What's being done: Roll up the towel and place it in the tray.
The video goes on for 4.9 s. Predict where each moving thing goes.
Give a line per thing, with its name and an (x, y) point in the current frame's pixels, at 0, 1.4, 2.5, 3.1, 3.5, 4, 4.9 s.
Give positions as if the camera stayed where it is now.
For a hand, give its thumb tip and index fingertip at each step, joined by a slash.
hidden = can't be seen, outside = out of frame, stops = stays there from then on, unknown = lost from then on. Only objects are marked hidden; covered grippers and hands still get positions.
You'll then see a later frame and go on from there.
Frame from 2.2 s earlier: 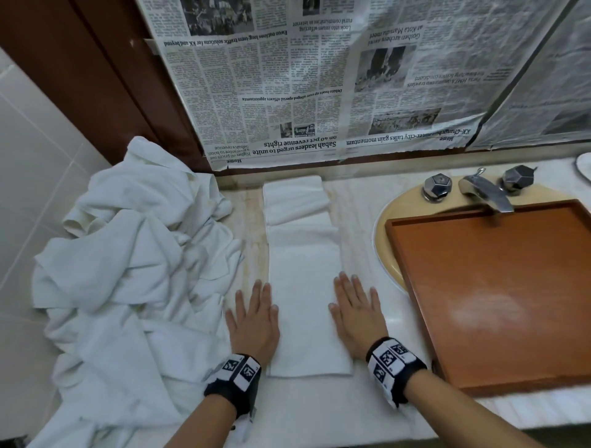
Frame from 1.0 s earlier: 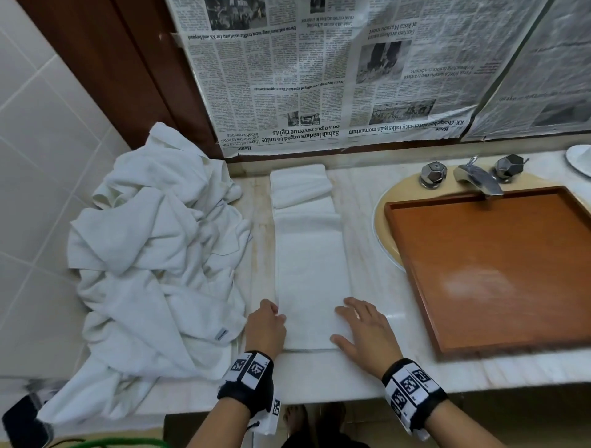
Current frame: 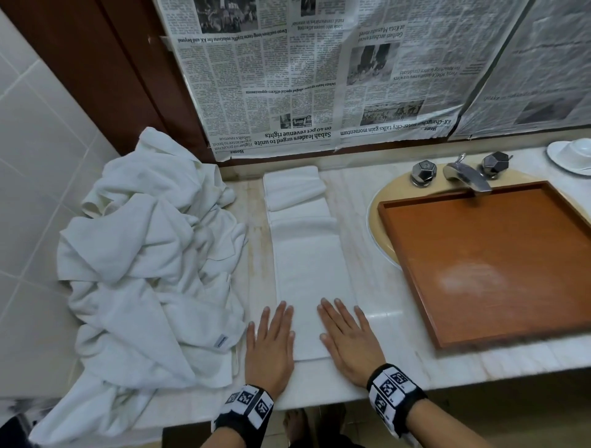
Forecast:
left hand: (290, 337)/(290, 313) (311, 342)/(305, 344) (305, 334)/(305, 324) (296, 329)/(299, 316) (303, 336)/(305, 321) (302, 329)/(300, 313) (313, 341)/(310, 313)
right hand: (326, 336)/(324, 313) (345, 336)/(340, 331) (347, 330)/(347, 327) (351, 318)/(352, 321) (359, 354)/(355, 338) (349, 320)/(346, 313) (355, 341)/(354, 327)

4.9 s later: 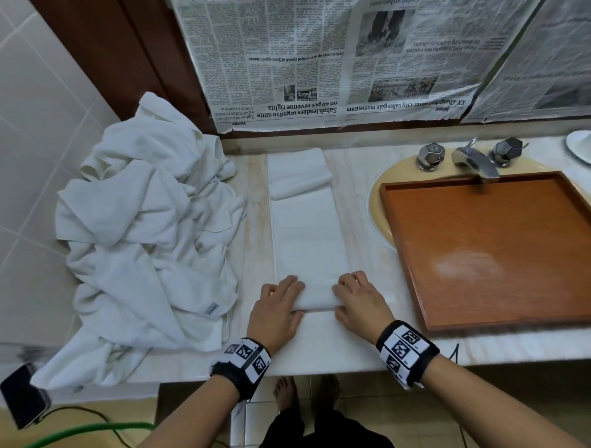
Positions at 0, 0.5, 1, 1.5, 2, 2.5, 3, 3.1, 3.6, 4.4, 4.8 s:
white hand towel: (307, 235) (306, 235) (309, 238) (310, 237) (309, 238) (309, 237) (309, 241) (309, 242) (309, 244) (306, 247) (306, 252)
left hand: (302, 315)/(301, 289) (301, 306)/(289, 288) (286, 283)/(284, 280) (308, 292)/(300, 282) (305, 286)/(293, 276) (303, 279)/(295, 271) (302, 286)/(299, 277) (304, 282)/(299, 276) (312, 294)/(300, 275) (315, 289)/(298, 271) (313, 286)/(290, 276)
right hand: (343, 318)/(344, 305) (335, 295)/(336, 291) (333, 277)/(338, 280) (344, 295)/(337, 285) (337, 301)/(335, 292) (330, 283)/(329, 281) (329, 296)/(332, 291) (331, 304)/(332, 293) (330, 278)/(331, 278) (326, 275)/(325, 275) (326, 277)/(326, 274)

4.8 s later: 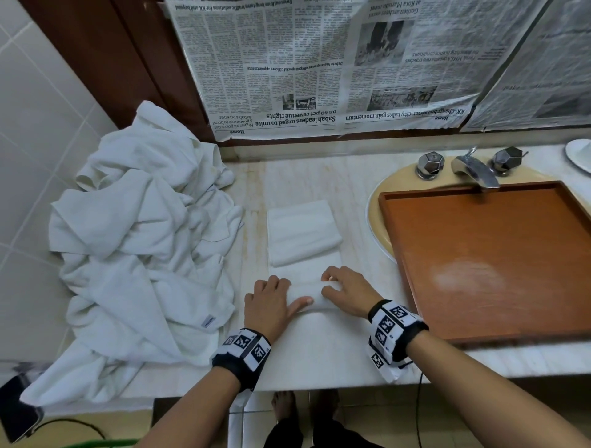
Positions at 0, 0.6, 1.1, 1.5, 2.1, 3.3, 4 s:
white hand towel: (305, 263) (302, 264) (302, 266) (306, 265) (305, 251) stops
left hand: (311, 298)/(288, 287) (293, 287)/(284, 288) (281, 274)/(272, 272) (291, 242)/(288, 227) (300, 226)/(296, 213) (281, 282)/(271, 272) (303, 301)/(292, 285)
right hand: (325, 289)/(324, 286) (326, 279)/(334, 274) (317, 309)/(316, 284) (319, 312)/(318, 294) (318, 314)/(318, 295) (317, 315)/(315, 295) (334, 308)/(325, 285)

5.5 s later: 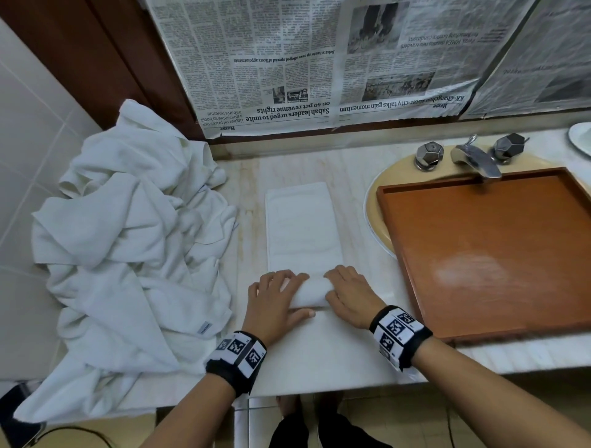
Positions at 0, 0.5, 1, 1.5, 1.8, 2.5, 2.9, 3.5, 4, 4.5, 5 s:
white hand towel: (304, 253) (303, 254) (305, 263) (303, 263) (305, 265) (301, 269) (301, 264) (303, 279) (308, 281) (305, 277) (303, 282)
left hand: (314, 310)/(304, 277) (314, 298)/(307, 277) (308, 307)/(301, 280) (310, 307)/(294, 268) (309, 308)/(287, 283) (308, 292)/(294, 280) (314, 292)/(297, 266) (310, 307)/(297, 283) (316, 307)/(308, 276) (312, 305)/(300, 270) (309, 288)/(298, 283)
right hand: (331, 291)/(325, 281) (337, 319)/(325, 289) (331, 320)/(329, 293) (320, 294)/(320, 276) (326, 312)/(328, 297) (323, 303)/(327, 284) (323, 294)/(318, 270) (334, 319)/(328, 286) (330, 300)/(327, 278) (324, 292)/(322, 272) (330, 318)/(325, 279)

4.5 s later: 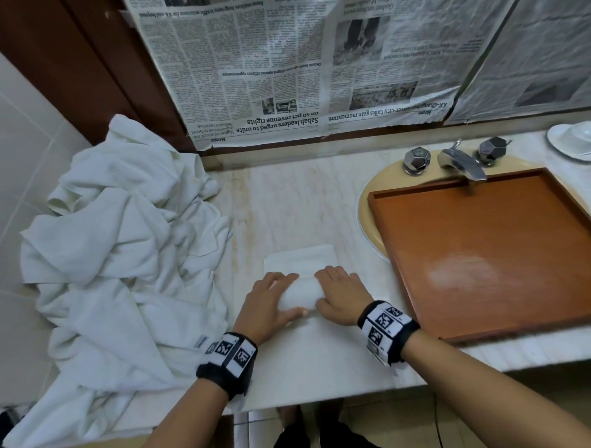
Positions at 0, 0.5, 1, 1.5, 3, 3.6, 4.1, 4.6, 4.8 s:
white hand towel: (301, 285) (300, 290) (297, 292) (295, 285) (422, 277) (408, 278) (410, 282) stops
left hand: (309, 313)/(296, 278) (305, 296)/(294, 292) (297, 299)/(290, 277) (292, 286)/(278, 291) (431, 279)/(405, 264) (411, 291)/(407, 276) (415, 289)/(407, 275) (416, 289)/(410, 276) (417, 294)/(409, 280)
right hand: (321, 299)/(318, 279) (327, 325)/(321, 286) (319, 323)/(318, 284) (307, 306)/(317, 276) (456, 302)/(452, 271) (439, 293)/(433, 284) (442, 286)/(436, 296) (439, 294)/(439, 273) (443, 293)/(450, 274)

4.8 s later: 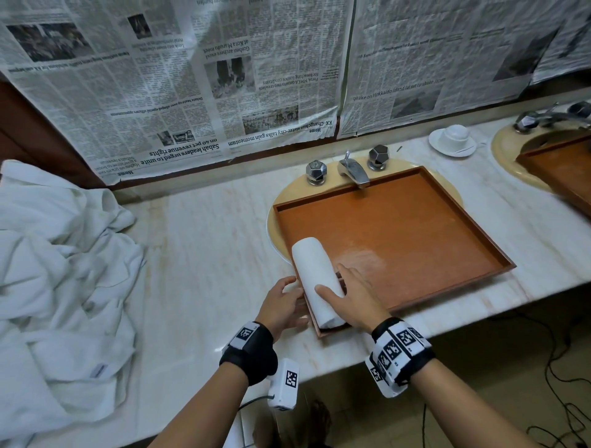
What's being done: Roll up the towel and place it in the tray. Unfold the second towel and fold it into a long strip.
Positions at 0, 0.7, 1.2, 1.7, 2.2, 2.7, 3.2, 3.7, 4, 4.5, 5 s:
white hand towel: (37, 270) (37, 270) (37, 270) (50, 265) (46, 269) (84, 262) (196, 273) (240, 286) (238, 289) (213, 303) (200, 317)
left hand: (304, 290)/(301, 278) (201, 296)/(195, 277) (31, 337)/(22, 313) outside outside outside (117, 285)/(123, 241) (182, 282)/(175, 271) (168, 281)/(160, 252) (67, 293)/(76, 296) (87, 315)/(88, 321)
right hand: (319, 285)/(332, 267) (232, 295)/(249, 253) (63, 338)/(82, 286) outside/(8, 275) (11, 284)/outside (14, 260)/(3, 250) (145, 260)/(121, 236) (257, 269)/(250, 245) (233, 285)/(245, 267) (242, 319)/(258, 310) (217, 295)/(229, 295)

